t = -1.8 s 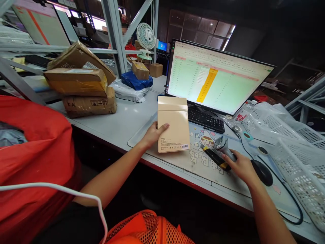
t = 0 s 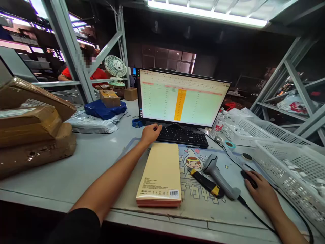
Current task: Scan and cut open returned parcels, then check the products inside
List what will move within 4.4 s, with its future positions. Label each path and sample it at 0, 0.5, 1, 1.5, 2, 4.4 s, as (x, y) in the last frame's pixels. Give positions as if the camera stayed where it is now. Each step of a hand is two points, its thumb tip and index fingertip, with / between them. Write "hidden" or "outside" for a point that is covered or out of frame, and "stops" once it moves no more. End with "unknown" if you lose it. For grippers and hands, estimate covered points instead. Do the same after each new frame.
left hand: (163, 126)/(161, 133) (191, 150)/(191, 136) (189, 145)/(189, 131) (170, 135)/(171, 145) (131, 162)/(162, 167) (135, 176)/(137, 177)
right hand: (245, 178)/(244, 171) (246, 178)/(244, 170) (246, 179)/(245, 170) (245, 178)/(247, 169) (208, 210)/(206, 195) unknown

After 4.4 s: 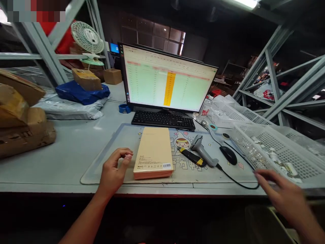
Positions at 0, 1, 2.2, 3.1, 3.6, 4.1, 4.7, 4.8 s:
left hand: (131, 156)/(132, 157) (125, 155)/(126, 161) (159, 175)/(157, 160) (158, 175)/(157, 160) (158, 175)/(158, 161) (152, 175)/(157, 162) stops

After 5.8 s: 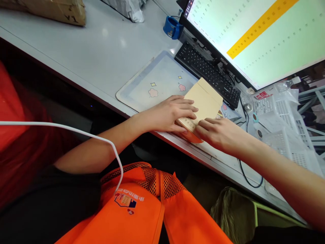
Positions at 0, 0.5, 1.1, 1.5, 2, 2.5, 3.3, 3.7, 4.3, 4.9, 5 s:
tan product box with orange sides: (201, 108) (201, 108) (202, 108) (203, 108) (203, 106) (204, 102) (203, 102) (204, 102) (208, 103) (212, 112) (212, 112)
left hand: (187, 130)/(195, 121) (187, 131)/(195, 121) (186, 130)/(195, 121) (188, 130)/(196, 120) (188, 130)/(196, 120) (188, 127)/(199, 119) (187, 127)/(201, 119) (188, 127)/(197, 119) (191, 133)/(198, 111) (201, 151)/(213, 141) (200, 150)/(211, 140)
right hand: (199, 131)/(200, 133) (201, 136)/(203, 139) (207, 137)/(204, 135) (207, 135)/(203, 134) (207, 138)/(204, 137) (207, 142)/(201, 139) (206, 145)/(203, 145) (206, 146)/(204, 145) (239, 139)/(242, 135) (251, 149)/(253, 146) (251, 149)/(254, 146)

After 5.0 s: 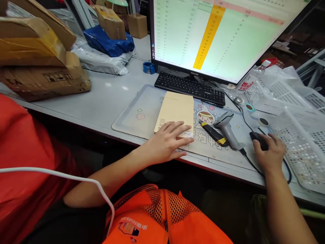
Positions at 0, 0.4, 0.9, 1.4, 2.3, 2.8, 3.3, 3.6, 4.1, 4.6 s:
black wired computer mouse: (259, 141) (260, 139) (254, 140) (253, 139) (254, 140) (255, 141) (255, 141) (255, 141) (256, 138) (257, 138)
left hand: (186, 152)/(193, 140) (181, 148)/(183, 134) (179, 145)/(182, 138) (178, 140)/(182, 140) unknown
right hand: (255, 140)/(260, 136) (254, 141)/(262, 133) (250, 138)/(253, 132) (248, 139)/(249, 133) unknown

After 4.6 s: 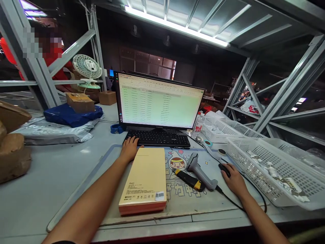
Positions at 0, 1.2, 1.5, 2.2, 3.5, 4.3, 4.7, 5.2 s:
left hand: (142, 144)/(138, 138) (142, 145)/(138, 138) (141, 144)/(137, 138) (141, 145)/(137, 138) (139, 145)/(131, 138) (133, 141)/(129, 140) (135, 141)/(130, 140) (142, 145)/(134, 139)
right hand: (223, 170)/(221, 164) (223, 170)/(221, 164) (224, 171)/(221, 164) (223, 172)/(221, 165) (169, 138)/(170, 134) (155, 144)/(160, 138) (156, 145)/(159, 138) (154, 147)/(153, 142)

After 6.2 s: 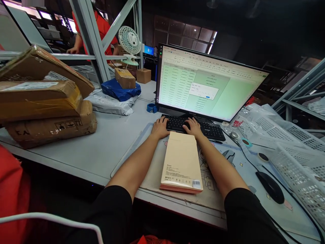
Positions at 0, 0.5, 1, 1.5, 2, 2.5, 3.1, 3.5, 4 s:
black wired computer mouse: (271, 187) (271, 187) (271, 187) (266, 183) (265, 183) (267, 183) (272, 181) (265, 179) (267, 180)
right hand: (182, 126)/(183, 122) (186, 125)/(188, 124) (268, 168)/(269, 161) (261, 183)/(261, 173) (261, 184)/(259, 174) (262, 184)/(259, 174) (266, 180)/(267, 170) (262, 179)/(262, 170) (262, 180)/(265, 174)

